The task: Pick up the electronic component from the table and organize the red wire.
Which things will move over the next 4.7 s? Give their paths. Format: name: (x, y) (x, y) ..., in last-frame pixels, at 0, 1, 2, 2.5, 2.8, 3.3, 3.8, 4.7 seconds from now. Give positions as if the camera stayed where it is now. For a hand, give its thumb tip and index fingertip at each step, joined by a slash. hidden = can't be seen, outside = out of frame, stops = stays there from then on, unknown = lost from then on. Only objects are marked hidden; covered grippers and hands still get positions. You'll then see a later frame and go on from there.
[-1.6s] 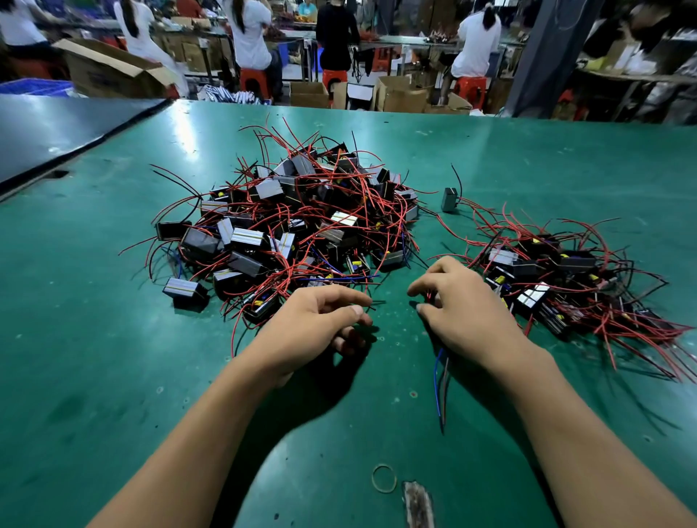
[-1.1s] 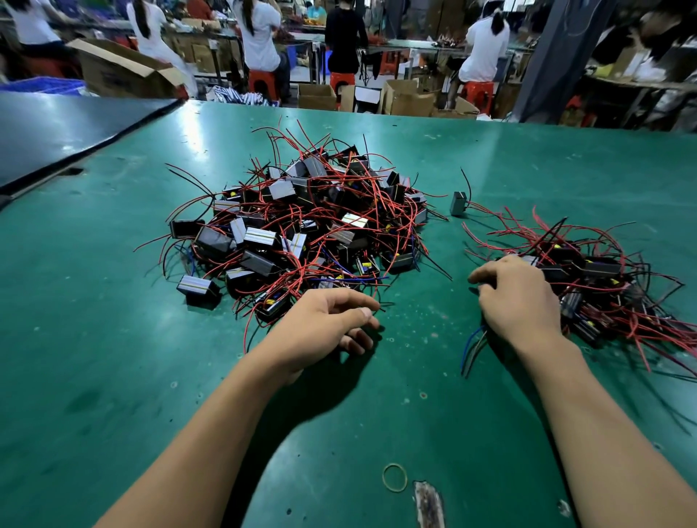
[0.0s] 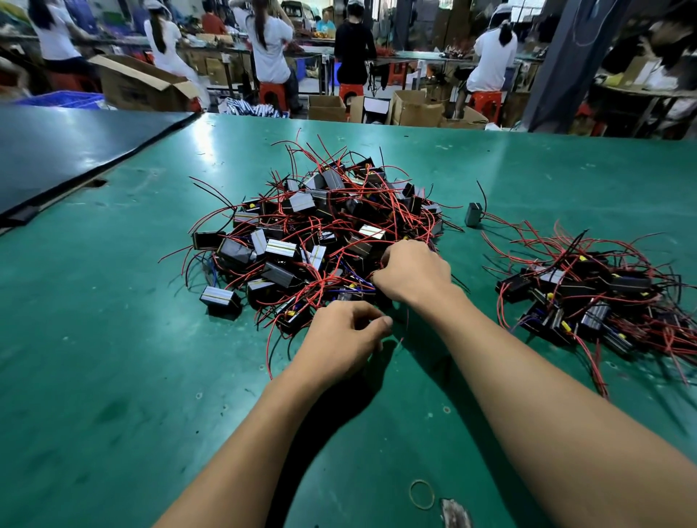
black box component with red wires: hidden (445, 291) (378, 339) (378, 340) (374, 339) (349, 338) (372, 349) (366, 332)
black box component with red wires: hidden hidden hidden (417, 285) (443, 320) (488, 351) (485, 355) (462, 342)
left hand: (388, 317)/(389, 328) (393, 281)/(401, 303) (386, 302)/(391, 305) (387, 304)/(392, 309) (383, 302)/(387, 312) (368, 294)/(375, 303) (384, 301)/(392, 311) (374, 290)/(385, 284)
right hand: (374, 269)/(386, 266) (435, 278)/(435, 278) (397, 261)/(426, 264) (431, 276)/(430, 280) (454, 314)/(438, 302) (504, 347)/(489, 336) (411, 307)/(411, 305) (425, 283)/(412, 299)

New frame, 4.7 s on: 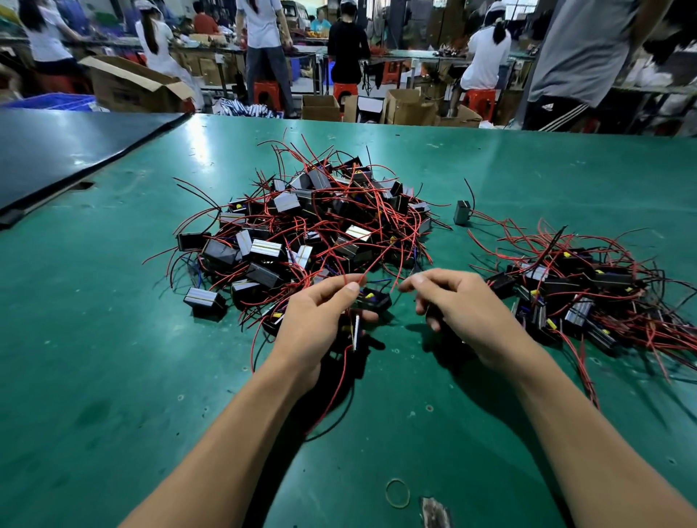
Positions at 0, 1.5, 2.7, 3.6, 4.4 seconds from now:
black box component with red wires: (350, 331) (342, 351) (362, 301) (400, 305) (391, 317)
black box component with red wires: (444, 340) (443, 350) (424, 369) (454, 353) (454, 353)
left hand: (356, 288)/(368, 283) (362, 303)/(369, 299) (327, 259)/(324, 258) (279, 236)/(362, 270) (389, 317)/(380, 314)
right hand: (408, 281)/(395, 297) (418, 302)/(410, 276) (368, 332)/(379, 340) (421, 294)/(423, 317) (408, 296)/(408, 305)

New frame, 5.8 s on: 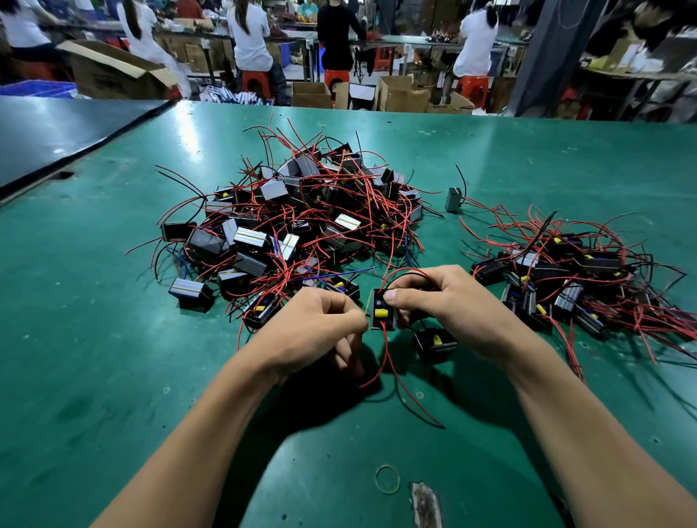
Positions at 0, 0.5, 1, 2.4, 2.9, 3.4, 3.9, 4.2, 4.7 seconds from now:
black box component with red wires: (382, 309) (382, 300) (368, 293) (335, 342) (325, 348) (326, 352) (328, 357) (325, 359) (322, 362)
black box component with red wires: (435, 343) (435, 343) (435, 343) (430, 336) (420, 337) (414, 338) (410, 345) (406, 345) (404, 344)
left hand: (360, 329)/(360, 337) (365, 314)/(368, 320) (373, 304)/(363, 289) (358, 298)/(361, 301) (337, 301)/(366, 278) (370, 295)/(371, 292) (353, 272)/(359, 267) (360, 278)/(367, 278) (361, 279)/(367, 274)
right hand: (383, 296)/(387, 308) (382, 286)/(386, 301) (379, 278)/(374, 296) (399, 293)/(394, 288) (383, 298)/(389, 298) (380, 283)/(376, 287) (375, 292)/(381, 297) stops

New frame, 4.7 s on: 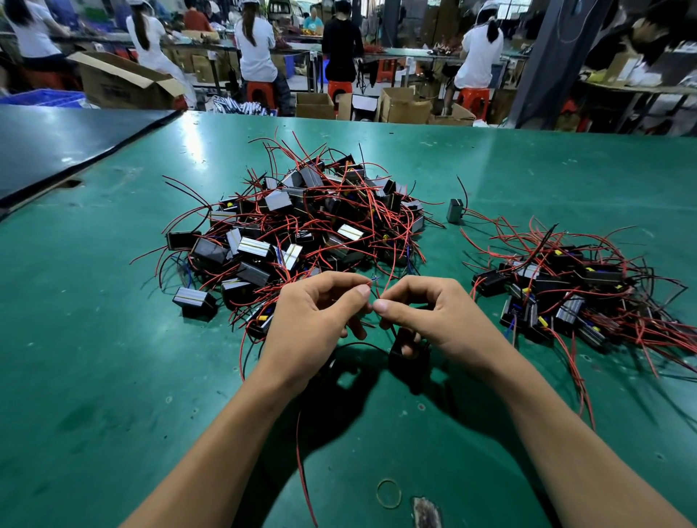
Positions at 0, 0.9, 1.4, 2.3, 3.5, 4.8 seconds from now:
left hand: (364, 289)/(370, 284) (370, 293)/(372, 291) (363, 291)/(364, 291) (378, 306)/(379, 305) (358, 295)/(360, 303) (371, 304)/(371, 310)
right hand: (376, 304)/(381, 312) (374, 307)/(377, 314) (372, 306)/(373, 312) (383, 292)/(393, 310) (372, 303)/(368, 298) (374, 305)/(381, 314)

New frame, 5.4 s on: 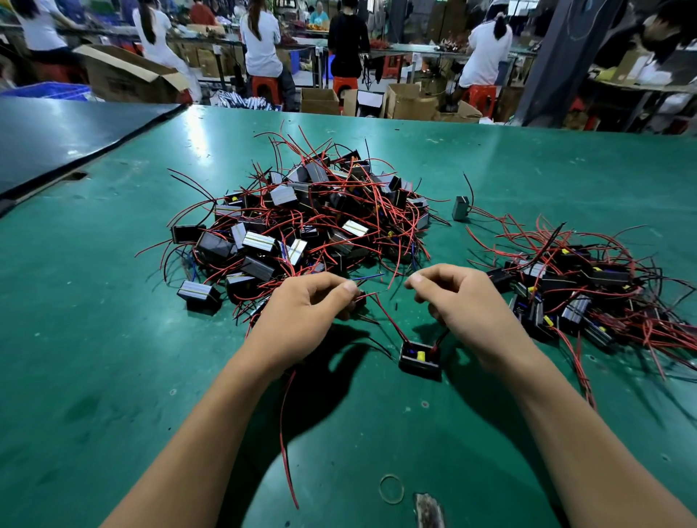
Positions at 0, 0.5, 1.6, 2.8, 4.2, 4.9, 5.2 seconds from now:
black box component with red wires: hidden (301, 386) (309, 367) (313, 378) (307, 388) stops
black box component with red wires: (420, 359) (425, 363) (419, 366) (404, 364) (406, 372) (412, 379) (406, 378)
left hand: (352, 282)/(363, 297) (357, 339)/(355, 335) (351, 309)/(352, 298) (359, 284)/(363, 285) (375, 305)/(377, 302) (381, 305)/(382, 304) (365, 293)/(368, 295)
right hand: (411, 275)/(405, 289) (386, 318)/(380, 312) (383, 302)/(387, 314) (379, 305)/(374, 306) (384, 294)/(374, 285) (388, 297)/(395, 314) (383, 303)/(380, 301)

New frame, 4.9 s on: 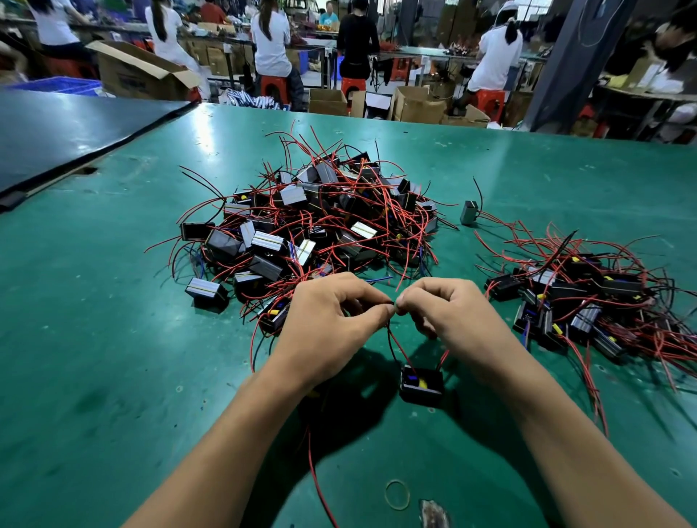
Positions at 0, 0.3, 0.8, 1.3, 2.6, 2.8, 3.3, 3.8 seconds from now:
black box component with red wires: (313, 398) (313, 395) (311, 395) (312, 395) (309, 398) (310, 395) (309, 400) (339, 364)
black box component with red wires: (420, 384) (414, 383) (415, 385) (415, 389) (420, 395) (413, 392) (415, 397) (416, 389)
left hand: (390, 309)/(392, 307) (374, 296)/(377, 298) (379, 300)/(379, 300) (379, 300)/(381, 299) (383, 309)/(386, 307) (375, 303)/(379, 302) (384, 307)/(388, 304) (377, 308)/(380, 301)
right hand: (398, 301)/(403, 318) (393, 306)/(390, 304) (389, 303)/(391, 295) (389, 309)/(391, 296) (389, 304)/(393, 318) (384, 314)/(387, 316) (391, 297)/(395, 310) (409, 282)/(406, 295)

